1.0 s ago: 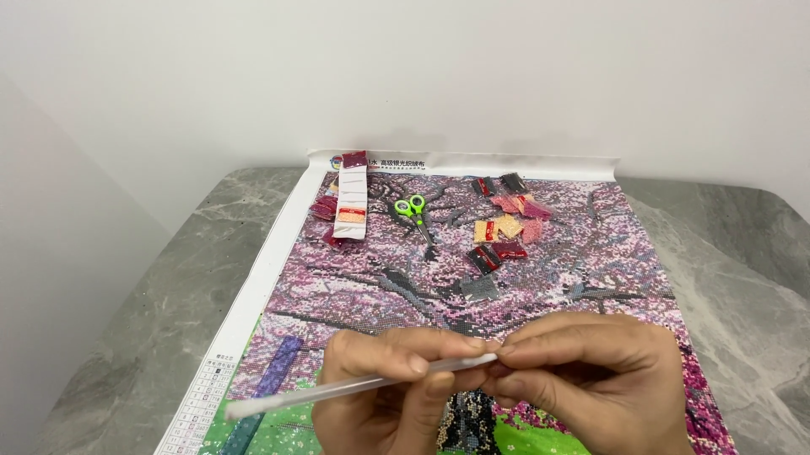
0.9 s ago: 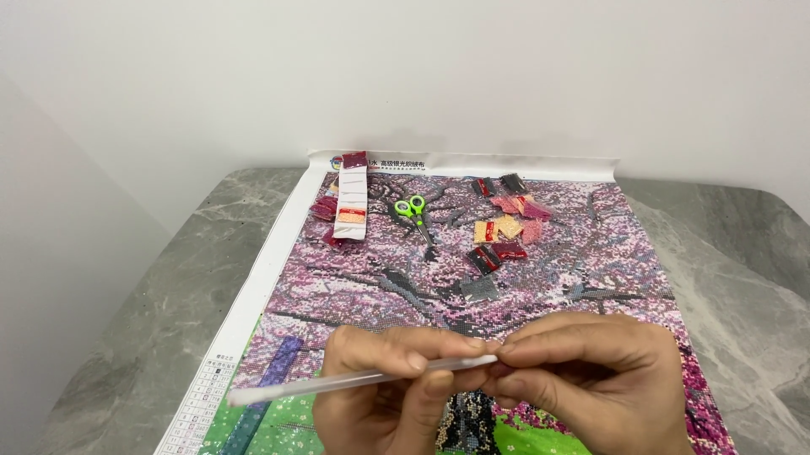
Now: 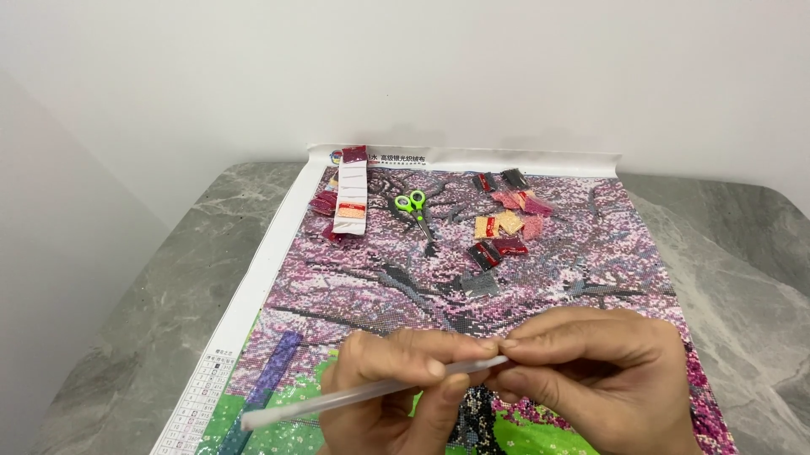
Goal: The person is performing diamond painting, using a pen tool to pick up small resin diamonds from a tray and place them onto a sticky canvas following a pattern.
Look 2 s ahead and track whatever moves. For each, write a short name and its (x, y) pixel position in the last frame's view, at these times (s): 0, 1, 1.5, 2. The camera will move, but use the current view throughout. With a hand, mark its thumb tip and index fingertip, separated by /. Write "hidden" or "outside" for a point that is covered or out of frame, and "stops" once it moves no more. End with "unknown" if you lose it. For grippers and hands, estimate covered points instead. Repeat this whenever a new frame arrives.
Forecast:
translucent white diamond-painting pen: (375, 389) (363, 341) (235, 384) (240, 393)
left hand: (461, 373)/(432, 372) (415, 346)/(389, 341) (288, 386)/(277, 378) (288, 395)/(283, 384)
right hand: (498, 387)/(504, 356) (517, 382)/(524, 351) unknown

